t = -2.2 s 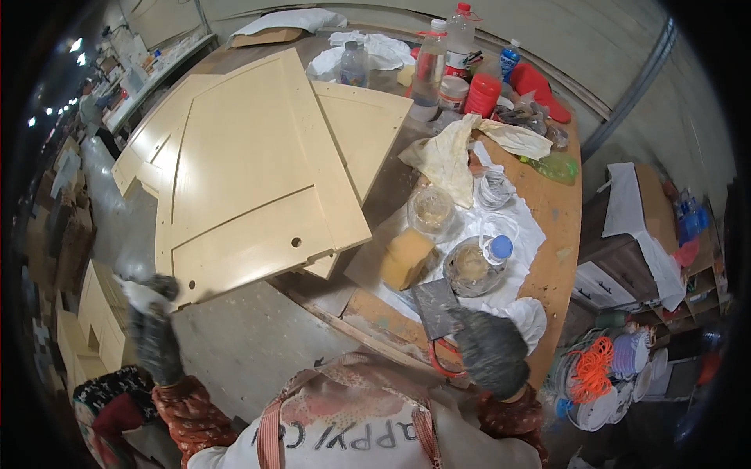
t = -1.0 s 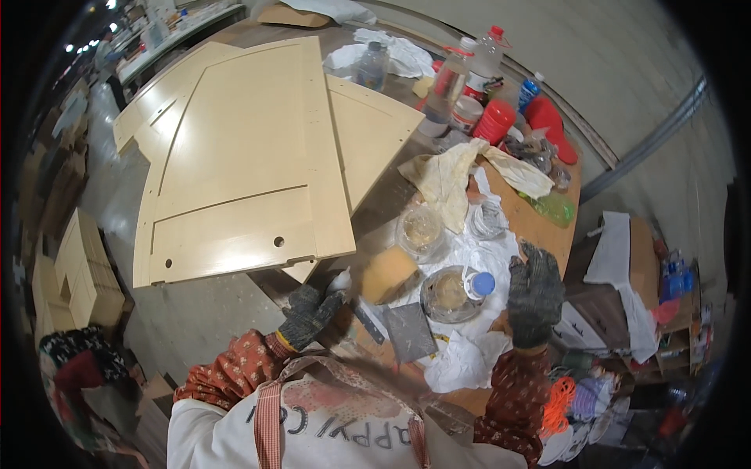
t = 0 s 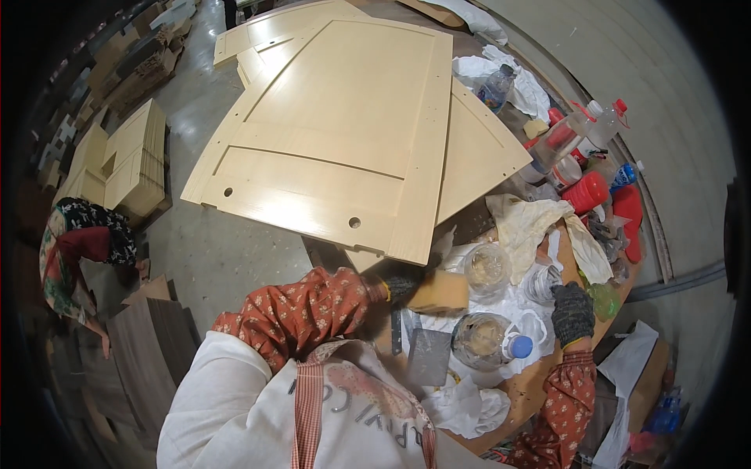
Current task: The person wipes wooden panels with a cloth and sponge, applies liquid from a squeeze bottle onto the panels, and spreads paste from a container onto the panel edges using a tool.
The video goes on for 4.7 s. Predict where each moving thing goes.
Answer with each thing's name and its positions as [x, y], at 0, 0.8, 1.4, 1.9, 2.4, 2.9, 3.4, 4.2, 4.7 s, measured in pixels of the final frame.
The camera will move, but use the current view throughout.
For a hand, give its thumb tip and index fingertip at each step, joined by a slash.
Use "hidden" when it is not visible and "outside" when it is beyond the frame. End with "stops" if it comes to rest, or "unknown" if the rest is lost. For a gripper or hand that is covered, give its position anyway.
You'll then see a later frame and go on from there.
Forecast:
round container of beige paste: [486, 269] [486, 269] hidden hidden [477, 355] [347, 348] [306, 336] [339, 300] [330, 291]
flat wooden spatula: hidden [569, 268] [570, 292] [574, 300] hidden hidden hidden [419, 289] [392, 280]
left hand: [433, 281]/[443, 271] [456, 340]/[490, 312] [523, 277]/[547, 241] [544, 272]/[551, 237] [470, 330]/[500, 302] [336, 368]/[372, 326] [304, 360]/[336, 333] [343, 332]/[358, 274] [331, 321]/[340, 267]
right hand: [558, 300]/[555, 293] [581, 288]/[578, 283] [578, 323]/[574, 312] [577, 330]/[573, 317] [534, 380]/[539, 360] [363, 382]/[362, 370] [323, 373]/[328, 355] [412, 335]/[419, 316] [387, 318]/[400, 299]

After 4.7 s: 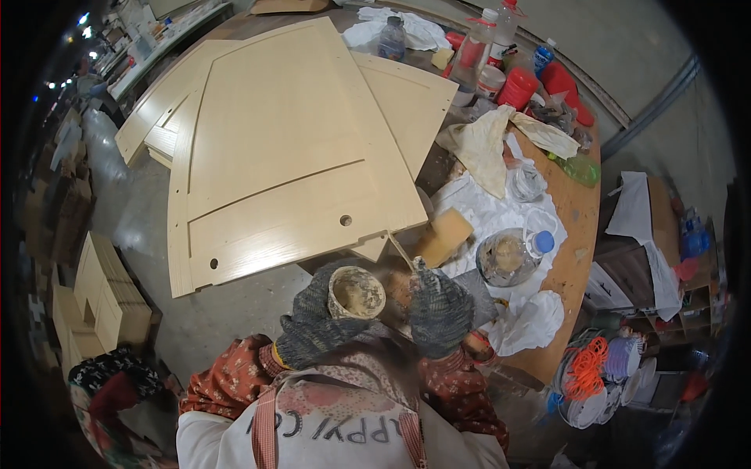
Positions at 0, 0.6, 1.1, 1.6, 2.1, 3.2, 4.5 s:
round container of beige paste: [357, 293] [347, 293] [349, 294] [351, 294] [348, 291] [237, 326] [229, 313]
flat wooden spatula: [401, 252] [396, 256] [402, 249] [417, 248] [424, 246] [276, 298] [246, 289]
left hand: [372, 319]/[350, 268] [365, 315]/[342, 267] [367, 317]/[344, 269] [368, 319]/[346, 268] [378, 310]/[351, 263] [256, 343]/[235, 301] [246, 322]/[224, 292]
right hand: [418, 287]/[419, 264] [416, 287]/[418, 261] [408, 290]/[417, 265] [420, 286]/[431, 265] [458, 282]/[449, 279] [298, 304]/[291, 292] [271, 314]/[255, 293]

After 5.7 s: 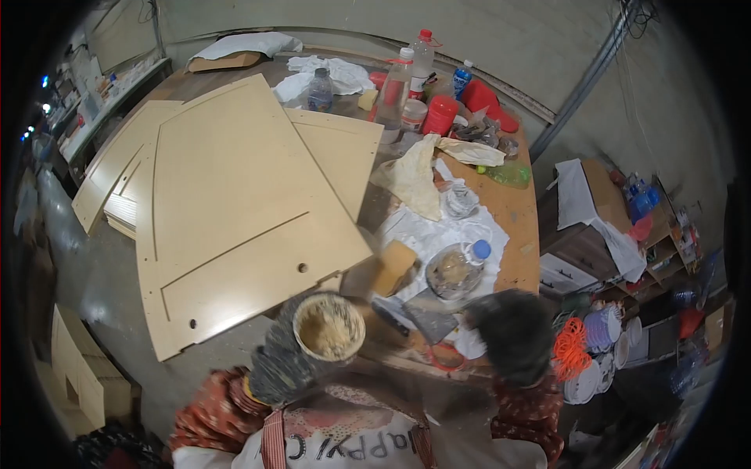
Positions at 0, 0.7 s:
round container of beige paste: [329, 327] [426, 218]
left hand: [353, 353]/[332, 297] [409, 223]/[414, 208]
right hand: [483, 322]/[473, 310] [478, 202]/[477, 191]

